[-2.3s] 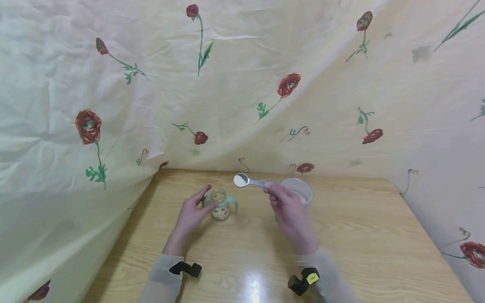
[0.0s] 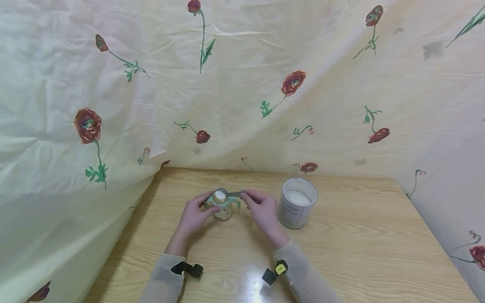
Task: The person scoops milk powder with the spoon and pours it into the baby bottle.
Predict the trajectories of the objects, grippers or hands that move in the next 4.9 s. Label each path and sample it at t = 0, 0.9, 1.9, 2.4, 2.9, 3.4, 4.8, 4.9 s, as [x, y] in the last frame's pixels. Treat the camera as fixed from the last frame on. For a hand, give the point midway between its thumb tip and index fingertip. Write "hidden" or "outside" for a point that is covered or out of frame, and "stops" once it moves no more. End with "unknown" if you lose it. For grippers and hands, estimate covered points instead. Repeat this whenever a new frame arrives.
right hand: [250, 192] [246, 196] [245, 198] [244, 201] [245, 199] [243, 200] [248, 194] [248, 194]

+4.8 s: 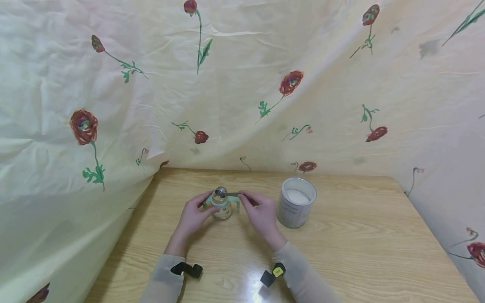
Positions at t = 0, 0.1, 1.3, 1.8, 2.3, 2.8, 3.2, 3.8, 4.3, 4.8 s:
metal measuring spoon: [231, 194] [231, 194] [262, 184] [299, 183] [308, 187] [300, 190] [297, 192] [295, 198] [295, 199] [302, 197]
left hand: [225, 199] [225, 199] [230, 191] [255, 193] [282, 194] [293, 196] stops
right hand: [247, 194] [247, 194] [286, 187] [324, 184] [325, 186] [314, 195] [312, 196] [307, 202] [304, 200] [312, 193]

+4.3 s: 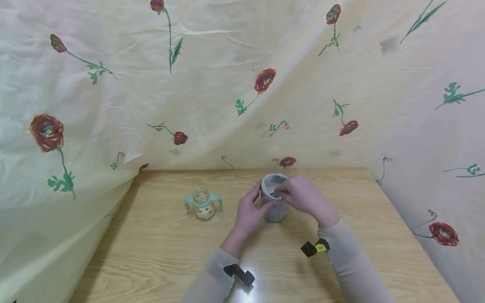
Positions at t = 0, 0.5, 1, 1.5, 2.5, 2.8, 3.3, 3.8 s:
metal measuring spoon: [275, 194] [281, 191] [289, 187] [288, 187] [290, 185] stops
right hand: [284, 194] [290, 188] [305, 183] [308, 184] [313, 184] stops

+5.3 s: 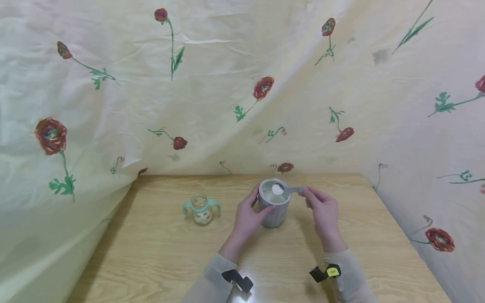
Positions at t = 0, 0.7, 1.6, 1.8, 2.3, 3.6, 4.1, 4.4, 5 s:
metal measuring spoon: [289, 189] [290, 189] [289, 188] [288, 186] [282, 181] [257, 181] [221, 184] [214, 186] [212, 192]
right hand: [311, 188] [311, 187] [311, 187] [311, 186] [305, 183] [279, 184] [244, 185] [234, 185] [232, 189]

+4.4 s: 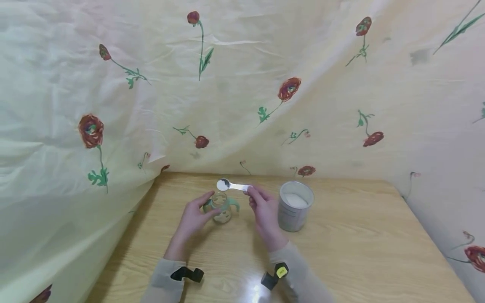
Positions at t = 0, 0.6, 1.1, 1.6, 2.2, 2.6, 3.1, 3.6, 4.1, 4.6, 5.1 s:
metal measuring spoon: [235, 186] [232, 192] [230, 197] stops
right hand: [255, 186] [252, 190] [248, 194] [247, 196] [246, 197] [245, 199] [245, 198] [243, 199] [242, 200] [243, 202] [245, 198]

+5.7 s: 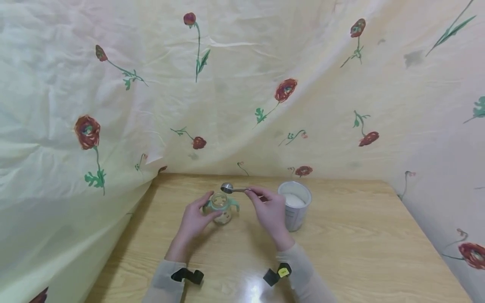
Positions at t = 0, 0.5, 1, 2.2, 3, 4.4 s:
metal measuring spoon: [238, 189] [265, 185] [300, 185] [299, 194] [300, 201] [305, 197]
left hand: [225, 201] [228, 192] [272, 197] [294, 196] stops
right hand: [254, 191] [288, 188] [323, 187] [314, 198] [311, 204] [327, 196]

